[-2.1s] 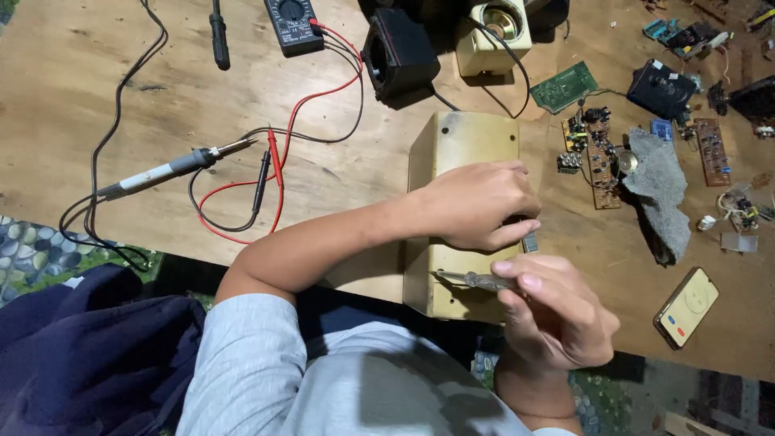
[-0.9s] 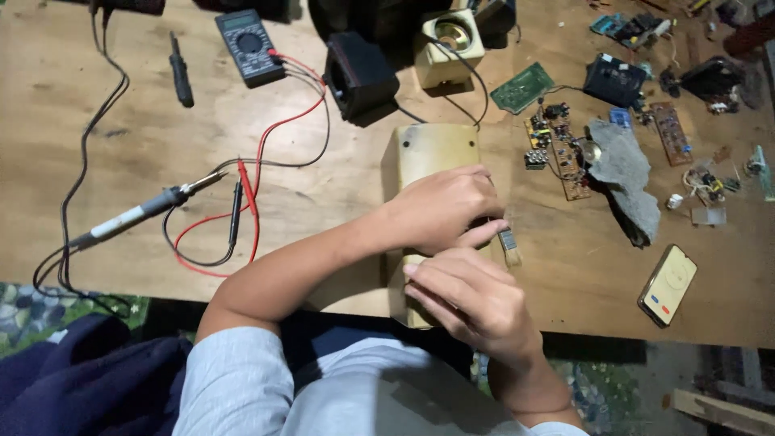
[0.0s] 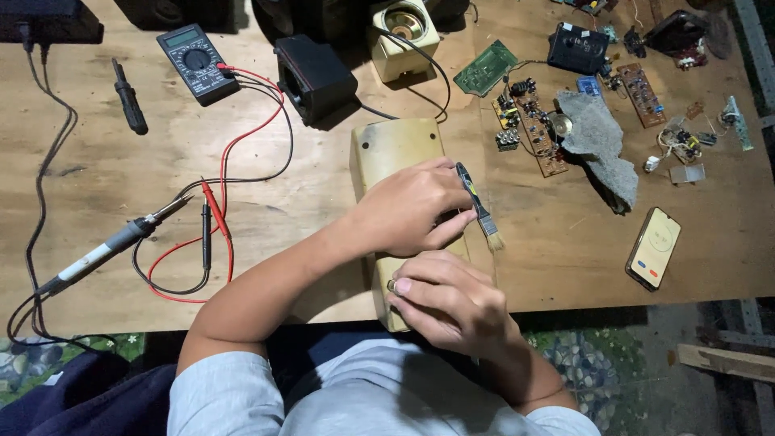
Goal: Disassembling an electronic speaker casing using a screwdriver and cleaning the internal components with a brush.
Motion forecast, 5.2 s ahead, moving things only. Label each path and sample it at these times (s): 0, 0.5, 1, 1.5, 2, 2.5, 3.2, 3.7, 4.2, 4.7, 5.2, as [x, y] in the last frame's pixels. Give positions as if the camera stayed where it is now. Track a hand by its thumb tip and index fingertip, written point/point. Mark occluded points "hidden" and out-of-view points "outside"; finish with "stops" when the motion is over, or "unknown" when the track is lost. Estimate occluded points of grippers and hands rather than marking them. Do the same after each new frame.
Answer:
left hand: [468, 218]/[464, 215] [471, 219]/[468, 215] [475, 218]/[455, 219] [478, 217]/[459, 218] [477, 220]/[459, 218] [476, 219]/[452, 222] [475, 219]/[455, 220] [475, 219]/[451, 222] stops
right hand: [388, 294]/[393, 286] [393, 295]/[400, 290] [378, 303]/[407, 294] [382, 299]/[408, 287] [389, 298]/[388, 277] [387, 294]/[402, 290] [392, 289]/[402, 283] [393, 289]/[404, 288] [392, 291]/[412, 290] stops

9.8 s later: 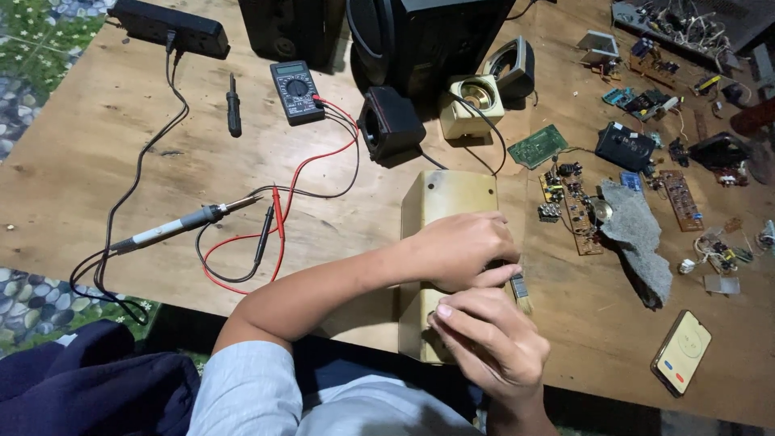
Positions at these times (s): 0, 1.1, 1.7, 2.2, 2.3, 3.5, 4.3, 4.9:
right hand: [431, 319]/[443, 308] [427, 321]/[438, 308] [434, 318]/[430, 301] [437, 319]/[430, 298] [441, 319]/[429, 296] [437, 324]/[429, 297] [431, 320]/[434, 306] [435, 320]/[427, 304]

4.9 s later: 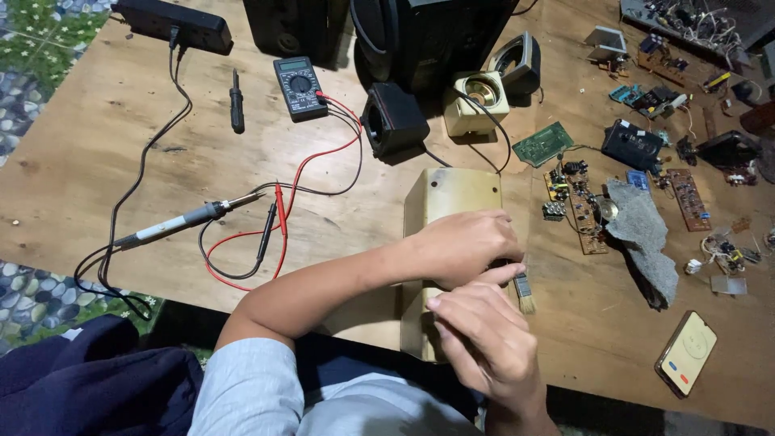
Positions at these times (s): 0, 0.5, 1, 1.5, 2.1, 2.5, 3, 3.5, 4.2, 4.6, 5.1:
clear-handled screwdriver: [436, 315] [439, 314] [444, 314] [443, 313] [631, 328] [520, 294] hidden hidden [541, 276] [547, 272] [534, 293]
beige speaker casing shell: [459, 262] [460, 261] [459, 263] [459, 262] [467, 280] [466, 271] [480, 271] [490, 276] [479, 282] [477, 285] [612, 241]
left hand: [521, 270]/[497, 268] [522, 270]/[497, 268] [522, 271]/[497, 268] [522, 271]/[498, 268] [491, 221]/[498, 202] [394, 254]/[388, 230] [423, 256]/[425, 248] [422, 256]/[454, 259] [414, 263]/[441, 259] [424, 270]/[440, 266] [415, 261]/[443, 287]
right hand: [440, 319]/[433, 302] [441, 319]/[434, 297] [441, 319]/[434, 297] [441, 320]/[435, 296] [609, 324]/[629, 302] [513, 307]/[511, 267] [537, 301]/[508, 274] [509, 325]/[550, 248] [487, 314]/[535, 226] [502, 311]/[546, 229] [680, 278]/[664, 218]

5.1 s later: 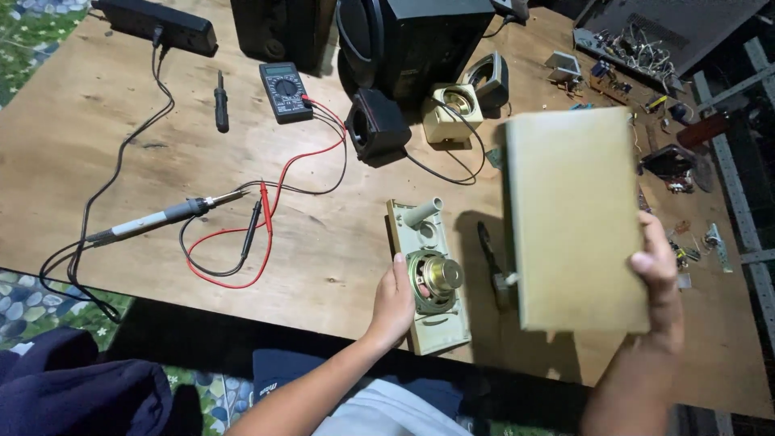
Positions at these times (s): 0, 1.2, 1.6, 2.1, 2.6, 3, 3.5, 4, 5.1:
clear-handled screwdriver: [510, 280] [551, 185] [554, 189] [575, 140] [596, 92] [604, 84] [603, 76] [598, 86] [524, 208]
beige speaker casing shell: [576, 220] [577, 107] [546, 113] [541, 109] [546, 95] [553, 82] [553, 71] [544, 89] [530, 135]
left hand: [398, 256]/[425, 282] [405, 266]/[397, 246] [404, 266]/[396, 245] [401, 266]/[395, 246] [401, 266]/[396, 250] [401, 266]/[398, 251] [401, 265]/[397, 249] [401, 265]/[398, 251] [457, 307]/[430, 251]
right hand: [632, 257]/[617, 209] [579, 136]/[565, 132] [559, 135]/[555, 145] [565, 116]/[554, 118] [580, 93]/[581, 87] [589, 85]/[589, 78] [589, 69]/[595, 60] [579, 86]/[582, 80] [530, 202]/[520, 190]

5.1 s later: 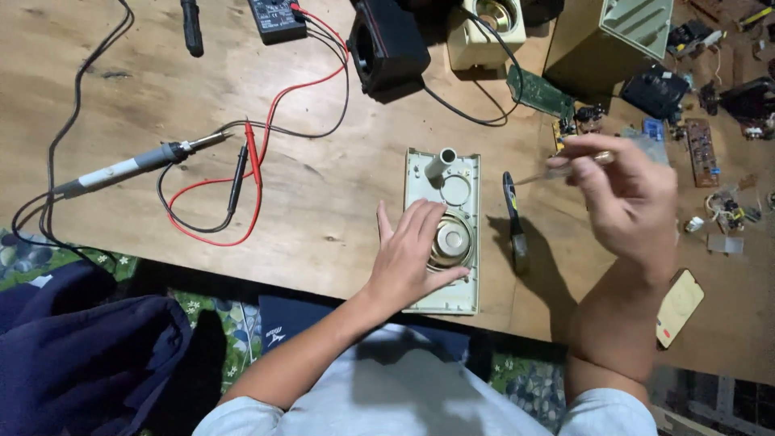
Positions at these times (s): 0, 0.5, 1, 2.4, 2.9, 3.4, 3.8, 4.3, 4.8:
clear-handled screwdriver: [569, 167] [521, 208] [515, 210] [494, 210] [492, 217] [486, 218] [487, 217] [502, 207] [502, 202]
right hand: [578, 160]/[567, 142] [519, 202]/[516, 187] [514, 203]/[511, 189] [503, 206]/[509, 201] [500, 198]/[526, 230] [518, 189]/[525, 230] [521, 176]/[520, 219] [508, 206]/[512, 200] [499, 213]/[503, 196]

